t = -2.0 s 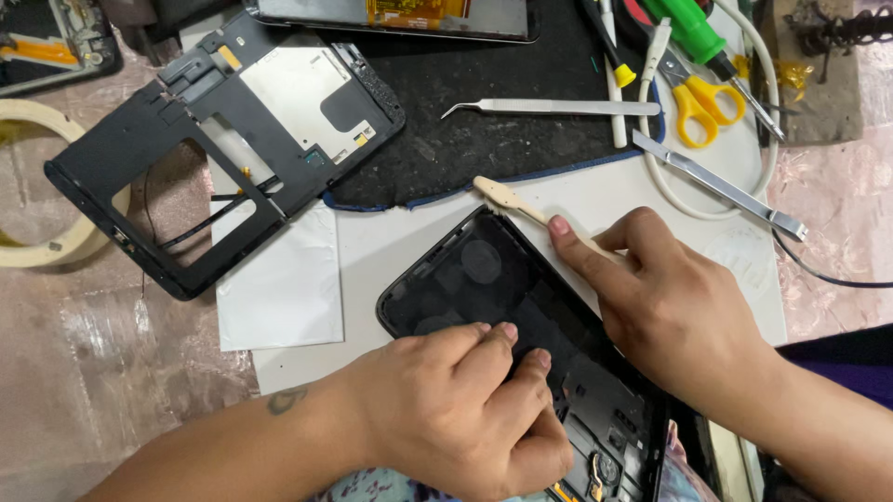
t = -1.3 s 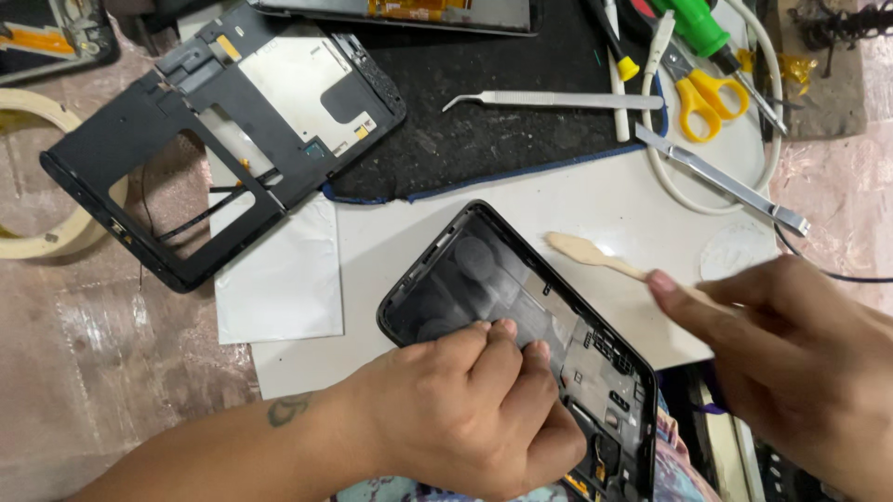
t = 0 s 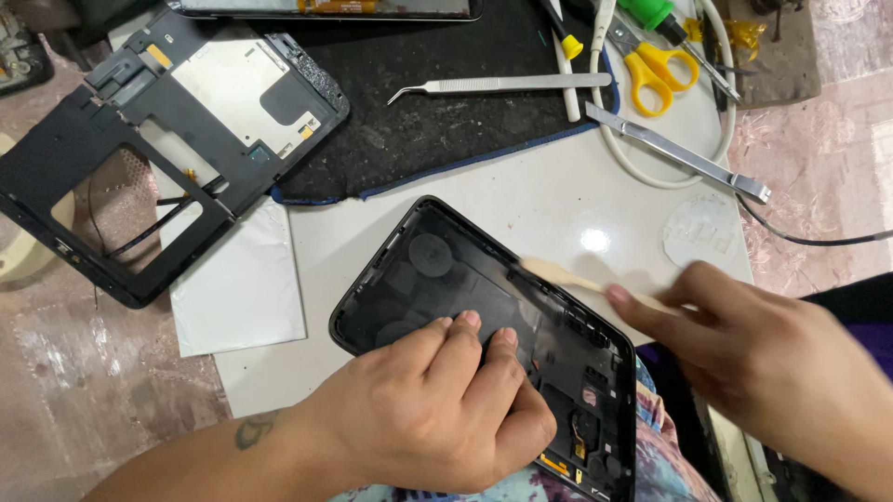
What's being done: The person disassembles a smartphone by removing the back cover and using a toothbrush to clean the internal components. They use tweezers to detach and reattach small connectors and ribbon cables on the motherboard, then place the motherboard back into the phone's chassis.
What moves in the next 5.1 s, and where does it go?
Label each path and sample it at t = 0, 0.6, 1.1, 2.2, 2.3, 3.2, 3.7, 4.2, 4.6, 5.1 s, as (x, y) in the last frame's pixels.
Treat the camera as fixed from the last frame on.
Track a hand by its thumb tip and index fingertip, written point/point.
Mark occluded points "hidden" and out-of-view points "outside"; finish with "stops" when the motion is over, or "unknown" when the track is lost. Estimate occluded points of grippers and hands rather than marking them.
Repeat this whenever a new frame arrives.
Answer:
black phone back cover: (488, 342) (493, 341) (488, 341) (484, 344) (485, 345) (485, 350) (472, 338) (454, 308) (442, 302) (438, 297)
cream toothbrush: (631, 296) (722, 350) (649, 331) (692, 346) (636, 323) (649, 354) (678, 327) (654, 232) (656, 194) (660, 197)
left hand: (516, 383)/(492, 378) (519, 380)/(494, 380) (516, 382)/(490, 378) (512, 384)/(488, 383) (514, 382)/(486, 382) (496, 404)/(478, 389) (429, 465)/(500, 293) (467, 414)/(439, 236) (468, 404)/(445, 222) (469, 398)/(443, 217)
right hand: (679, 362)/(616, 299) (760, 379)/(702, 342) (716, 379)/(646, 335) (730, 387)/(662, 339) (708, 378)/(640, 328) (658, 381)/(615, 333) (663, 312)/(697, 300) (585, 245)/(649, 261) (592, 194)/(644, 217) (616, 178)/(682, 201)

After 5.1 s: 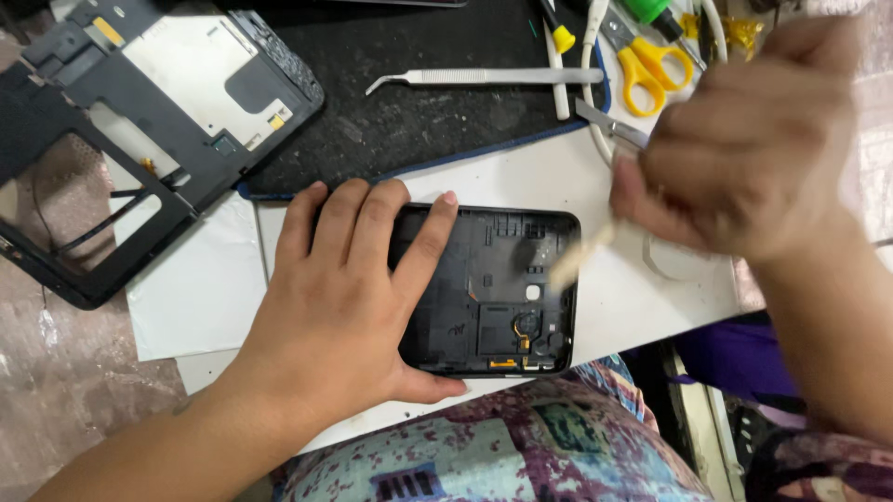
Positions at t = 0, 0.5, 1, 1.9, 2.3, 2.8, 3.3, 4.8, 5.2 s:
black phone back cover: (430, 289) (428, 287) (421, 277) (407, 287) (388, 281) (382, 276) stops
cream toothbrush: (663, 188) (652, 217) (707, 182) (630, 177) stops
flat metal pry tool: (642, 139) (642, 139) (642, 139) (689, 142) (746, 150) (632, 290) (653, 287) (643, 278) (649, 291)
left hand: (460, 394)/(437, 203) (456, 389)/(437, 203) (459, 378)/(431, 190) (473, 392)/(496, 242) (462, 385)/(472, 242) (476, 382)/(486, 310) (476, 383)/(480, 290) (482, 379)/(477, 301) (481, 379)/(476, 299)
right hand: (621, 166)/(688, 193) (616, 184)/(668, 224) (701, 151)/(709, 173) (659, 136)/(659, 93) (703, 139)/(673, 110) (590, 334)/(532, 314) (599, 307)/(557, 293) (552, 300)/(543, 281) (554, 305)/(540, 287)

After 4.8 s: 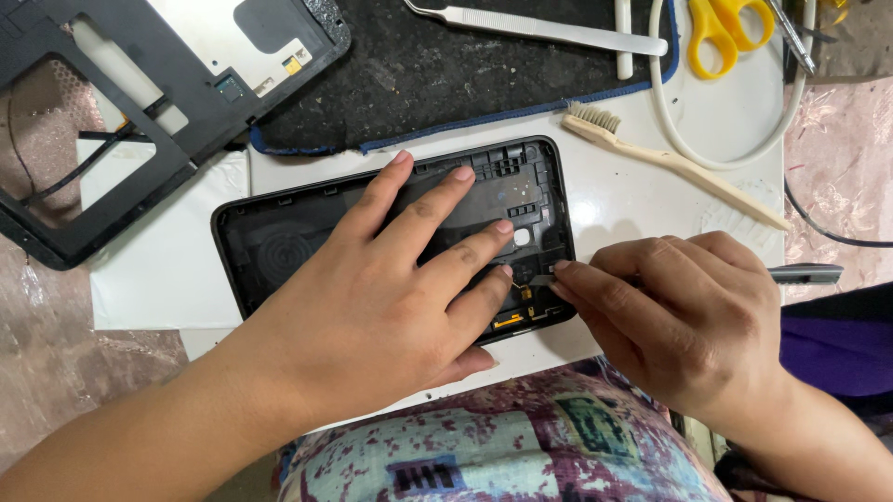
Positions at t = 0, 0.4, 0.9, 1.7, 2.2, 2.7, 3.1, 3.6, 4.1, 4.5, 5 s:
flat metal pry tool: (687, 278) (692, 293) (690, 289) (666, 214) (669, 217) (666, 234) (674, 230) (675, 248) (675, 257) (666, 264) (683, 270)
left hand: (495, 371)/(494, 287) (494, 371)/(493, 284) (492, 370)/(491, 284) (492, 369)/(511, 298) (494, 367)/(516, 314) (492, 369)/(512, 313) (493, 371)/(516, 314) (492, 360)/(518, 306) (489, 368)/(525, 262) (491, 369)/(524, 266) (492, 365)/(508, 305)
right hand: (575, 291)/(569, 271) (577, 296)/(566, 278) (575, 300)/(561, 274) (584, 292)/(555, 273) (589, 292)/(558, 277) (567, 297)/(590, 283) (597, 307)/(560, 283) (573, 304)/(561, 284) (571, 304)/(581, 287) (564, 303)/(597, 288) (578, 312)/(590, 287)

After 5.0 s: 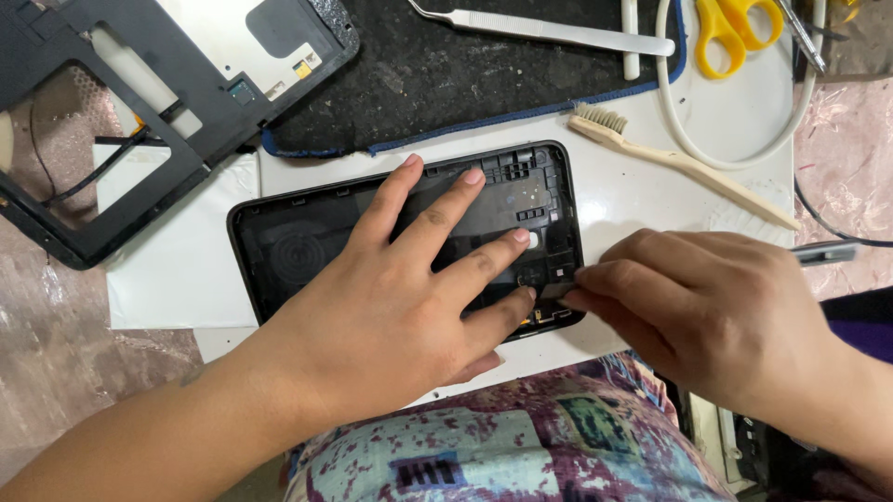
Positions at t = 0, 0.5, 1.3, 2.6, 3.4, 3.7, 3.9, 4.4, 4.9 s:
black phone back cover: (409, 251) (408, 251) (411, 251) (412, 252) (411, 254) (412, 256) (412, 260) (412, 271) (426, 273)
flat metal pry tool: (695, 271) (685, 269) (696, 266) (673, 265) (709, 274) (713, 247) (708, 217) (695, 218) (736, 229)
left hand: (501, 365)/(518, 305) (510, 361)/(532, 312) (505, 365)/(521, 307) (505, 364)/(531, 301) (501, 377)/(514, 317) (500, 373)/(507, 317) (495, 361)/(498, 319) (486, 385)/(517, 301) (476, 381)/(497, 180)
right hand: (588, 312)/(601, 287) (575, 305)/(600, 286) (578, 301)/(605, 284) (577, 303)/(613, 291) (601, 321)/(613, 290) (610, 282)/(579, 256) (600, 268)/(572, 259) (587, 284)/(554, 264) (605, 266)/(617, 263)

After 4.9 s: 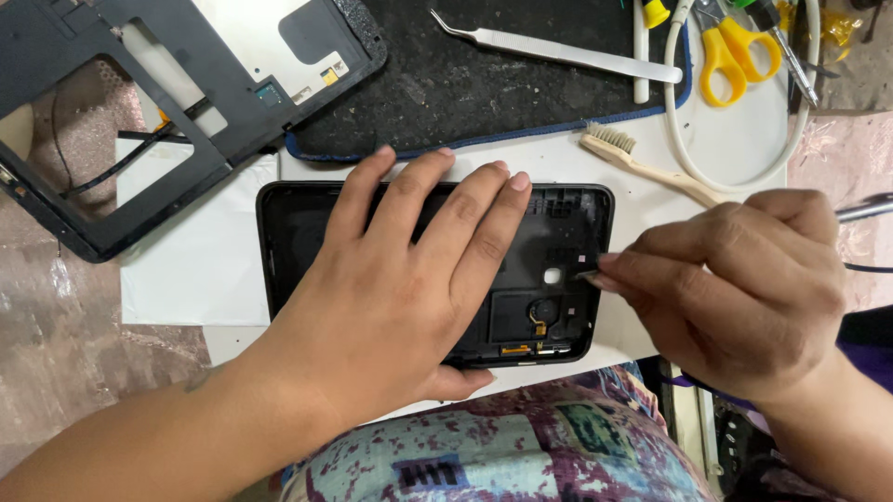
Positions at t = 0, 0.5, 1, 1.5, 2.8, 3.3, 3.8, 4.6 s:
flat metal pry tool: (739, 237) (732, 260) (723, 262) (717, 254) (710, 310) (716, 308) (734, 256) (725, 252)
left hand: (480, 382)/(510, 184) (476, 380)/(531, 190) (479, 380)/(531, 190) (474, 384)/(531, 194) (518, 277)/(565, 215) (513, 279)/(563, 213) (498, 262)/(555, 196) (473, 347)/(553, 196)
right hand: (611, 271)/(623, 268) (589, 290)/(597, 293) (579, 297)/(590, 300) (572, 294)/(587, 300) (602, 319)/(596, 309) (597, 318)/(592, 309) (600, 313)/(590, 290) (612, 311)/(567, 288)

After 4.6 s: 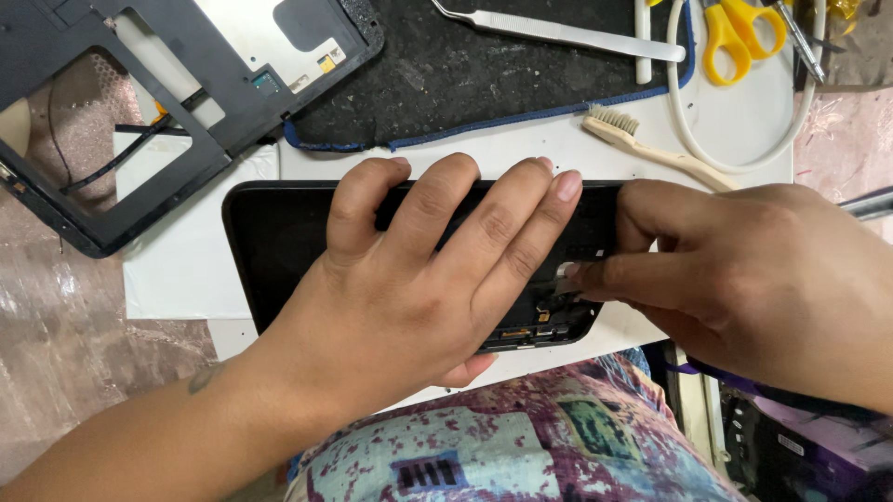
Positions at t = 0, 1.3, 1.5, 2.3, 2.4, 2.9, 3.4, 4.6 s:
black phone back cover: (426, 268) (434, 243) stops
flat metal pry tool: (737, 240) (684, 276) (672, 279) (675, 293) (674, 293) (674, 274) (654, 275) (653, 306)
small round component with orange flex connector: (547, 301) (583, 271) (561, 273) (547, 273) (548, 278) (572, 287) (552, 294) (541, 301)
left hand: (477, 340)/(559, 182) (492, 362)/(519, 178) (534, 354)/(527, 261) (521, 281)/(518, 265) (522, 284)/(518, 271) (550, 334)/(571, 237) (544, 326)/(553, 267) (538, 338)/(555, 280)
right hand: (619, 302)/(572, 279) (604, 279)/(603, 253) (584, 287)/(581, 258) (548, 283)/(570, 270) (557, 279)/(557, 270) (604, 268)/(600, 249) (582, 272)/(577, 256) (581, 292)/(581, 267)

